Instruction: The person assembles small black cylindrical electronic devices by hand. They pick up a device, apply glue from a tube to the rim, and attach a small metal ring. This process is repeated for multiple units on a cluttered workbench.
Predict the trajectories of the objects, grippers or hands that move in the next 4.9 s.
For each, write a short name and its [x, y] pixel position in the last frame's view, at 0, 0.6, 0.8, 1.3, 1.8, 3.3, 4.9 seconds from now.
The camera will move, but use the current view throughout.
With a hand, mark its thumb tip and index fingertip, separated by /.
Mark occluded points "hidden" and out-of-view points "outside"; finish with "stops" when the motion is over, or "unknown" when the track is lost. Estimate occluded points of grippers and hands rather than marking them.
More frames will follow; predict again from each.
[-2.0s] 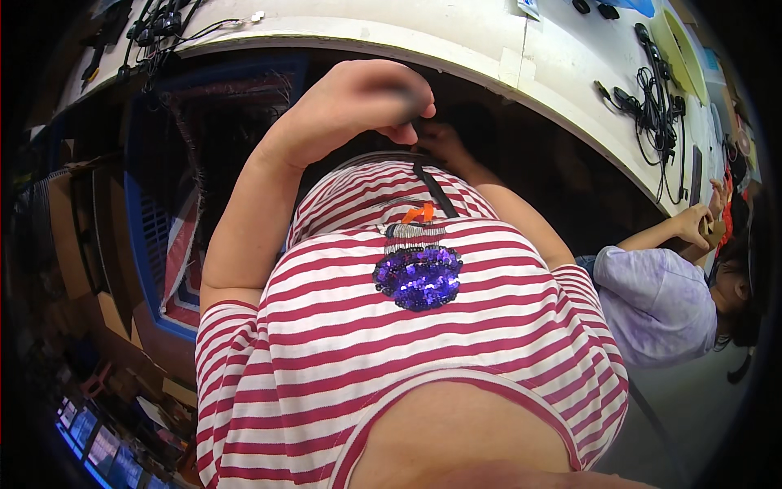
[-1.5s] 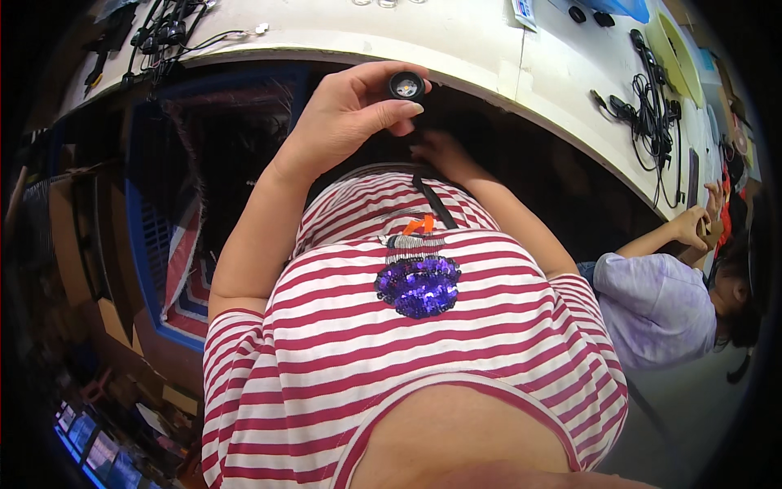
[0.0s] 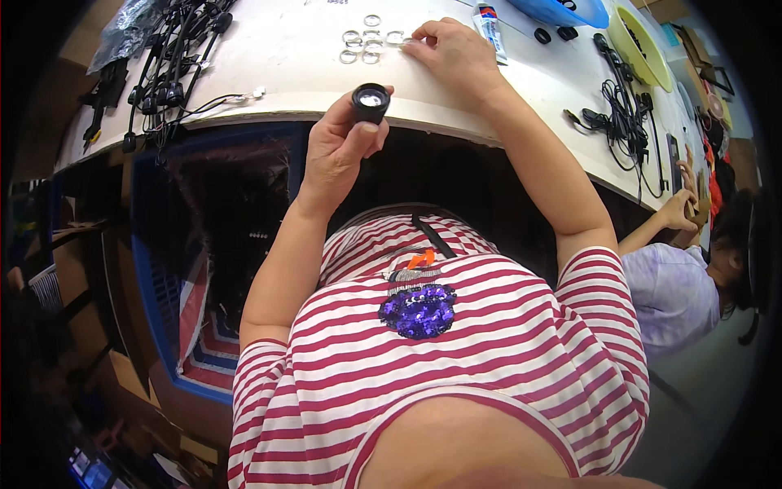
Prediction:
black gooseneck lamp with cable: [370, 103] [430, 117] [443, 116] [432, 116] [389, 117] [424, 153] [420, 153]
small clear round lens: [407, 44] [425, 106] [415, 112] [406, 115] [381, 112] hidden hidden
black ring cap: [542, 35] [542, 35] [542, 35] [536, 32] [420, 73] [438, 127] [446, 126]
left hand: [372, 121]/[388, 95] [423, 130]/[428, 120] [420, 138]/[428, 123] [412, 138]/[420, 122] [388, 138]/[400, 121] [427, 157]/[431, 144] [441, 156]/[434, 139]
right hand: [411, 46]/[421, 38] [439, 115]/[423, 93] [463, 103]/[447, 71] [529, 27]/[536, 22] [421, 63]/[420, 53] [451, 149]/[424, 111] [453, 144]/[455, 118]

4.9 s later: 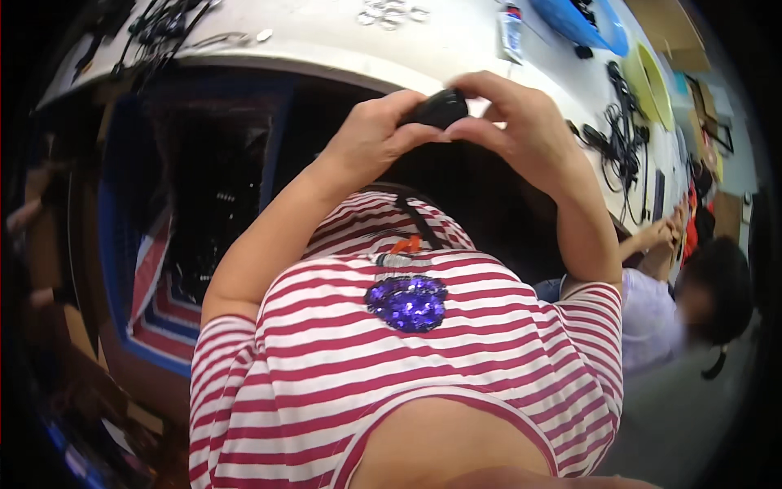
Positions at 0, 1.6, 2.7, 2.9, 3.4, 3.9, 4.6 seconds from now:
black gooseneck lamp with cable: [440, 110] [666, 155] hidden hidden [650, 104] stops
left hand: [441, 134]/[436, 117] [398, 71]/[416, 56] [133, 40]/[134, 32] [150, 27]/[150, 27] [199, 22]/[177, 23] outside/[153, 4] [151, 6]/[138, 14]

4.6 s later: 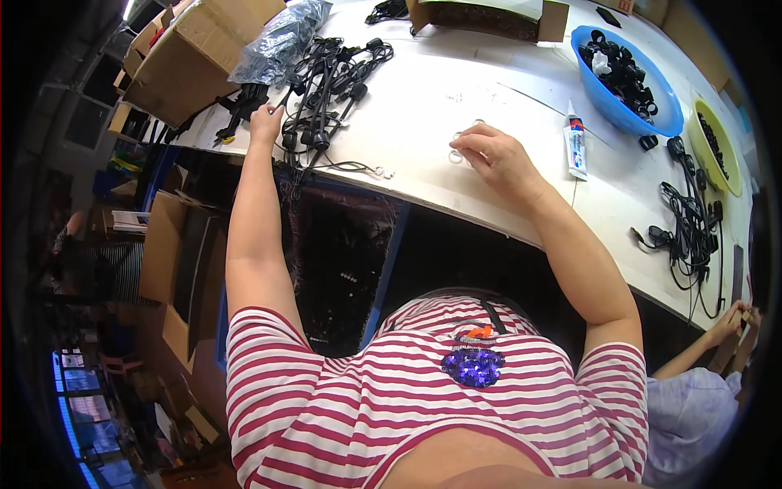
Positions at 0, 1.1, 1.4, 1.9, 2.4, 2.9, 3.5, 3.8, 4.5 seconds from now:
black gooseneck lamp with wired LED: hidden hidden hidden [295, 95] [313, 138] [249, 103] [430, 132] [438, 72] [284, 139]
left hand: [282, 106]/[271, 108] [307, 90]/[302, 92] [320, 97]/[312, 93] [309, 98]/[309, 107] [325, 128]/[330, 137] [240, 79]/[265, 73] [344, 146]/[366, 136] [310, 168]/[313, 150] [314, 210]/[331, 205]
right hand: [466, 150]/[460, 147] [469, 153]/[459, 151] [469, 155]/[460, 152] [465, 157]/[456, 155] [469, 150]/[461, 146] [469, 144]/[459, 134] [425, 151]/[414, 113] [424, 107]/[406, 68] [362, 202]/[343, 110]

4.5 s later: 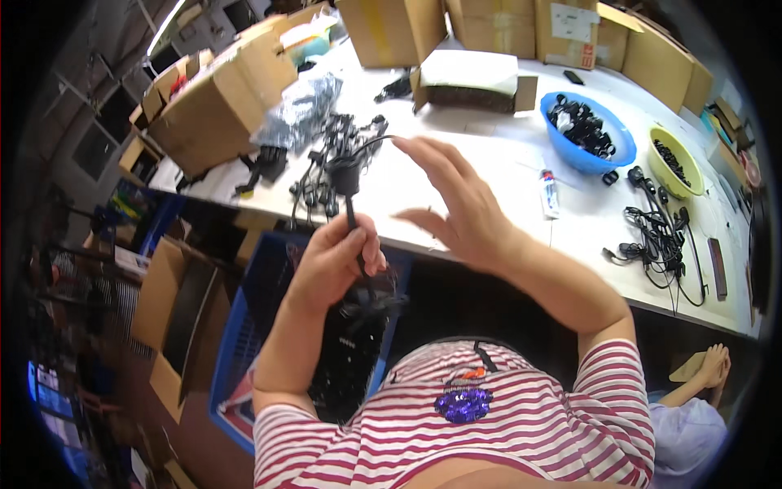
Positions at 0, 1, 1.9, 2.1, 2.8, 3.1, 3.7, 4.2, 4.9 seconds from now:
black gooseneck lamp with wired LED: [345, 175] [427, 242] [407, 259] [401, 261] [467, 310] [469, 303] [489, 322] [493, 325] [496, 331]
left hand: [362, 231]/[375, 229] [401, 244]/[438, 222] [393, 265]/[412, 230] [388, 266]/[408, 232] [483, 323]/[487, 301] [446, 303]/[444, 288] [450, 301]/[452, 296] [457, 304]/[454, 302] [462, 309]/[458, 306]
right hand: [405, 221]/[403, 153] [484, 313]/[482, 321] [480, 331]/[481, 328] [480, 335]/[482, 328] [465, 303]/[466, 299] [461, 307]/[465, 299] [470, 303]/[467, 306] [475, 310]/[475, 315] [476, 313]/[474, 316]

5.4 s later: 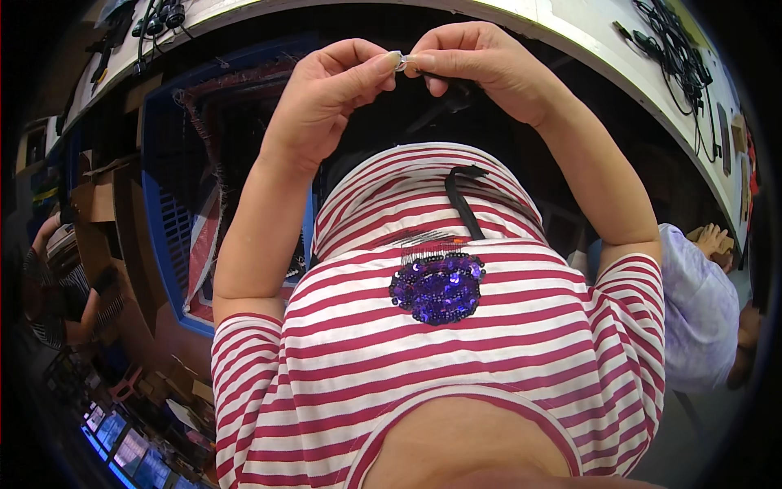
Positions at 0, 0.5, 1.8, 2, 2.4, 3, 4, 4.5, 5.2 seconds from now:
black gooseneck lamp with wired LED: [457, 95] [439, 70] [409, 68] [400, 46] [383, 49] [363, 1] [415, 2] outside outside
white glue tube: outside outside outside outside outside outside outside outside [458, 25]
left hand: [385, 61]/[393, 60] [393, 50]/[403, 56] [386, 47]/[386, 63] [399, 52]/[396, 57] [398, 61]/[401, 38] [421, 10]/outside [457, 15]/[451, 9] outside [446, 4]/outside
right hand: [416, 61]/[411, 73] [429, 54]/[414, 43] [416, 61]/[413, 49] [422, 50]/[415, 39] [437, 52]/[437, 45] outside outside outside outside/[468, 11]

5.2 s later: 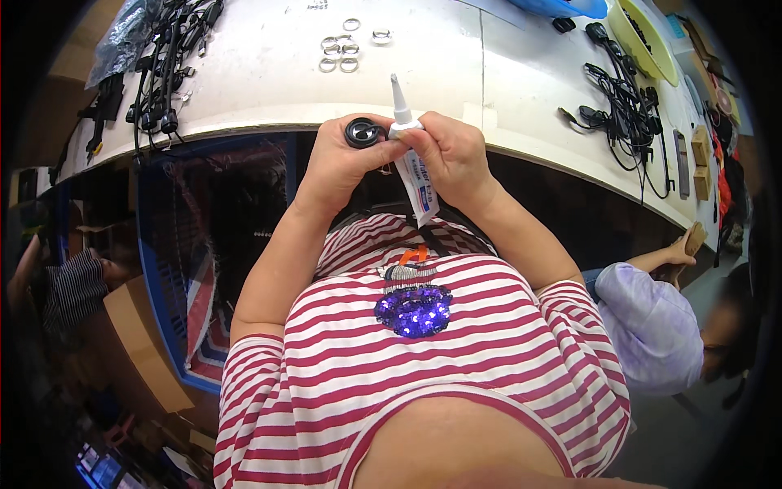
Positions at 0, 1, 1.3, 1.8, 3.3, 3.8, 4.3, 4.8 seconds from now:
black gooseneck lamp with wired LED: [360, 133] [371, 146] [357, 139] [377, 150] [374, 149] [373, 151] [372, 150] [375, 142]
white glue tube: [413, 165] [434, 106] [421, 112] [442, 133] [432, 174] [426, 186] [427, 185] [527, 179]
left hand: [403, 147]/[402, 129] [411, 155]/[407, 138] [404, 148]/[402, 138] [416, 166]/[411, 158] [415, 163]/[415, 143] [412, 166]/[413, 146] [413, 164]/[414, 146] [381, 146]/[391, 133]
right hand: [401, 133]/[422, 144] [439, 76]/[443, 89] [416, 133]/[417, 111] [425, 150]/[415, 139] [430, 144]/[436, 155] [419, 152]/[432, 157] [418, 150]/[433, 158] [509, 125]/[504, 165]

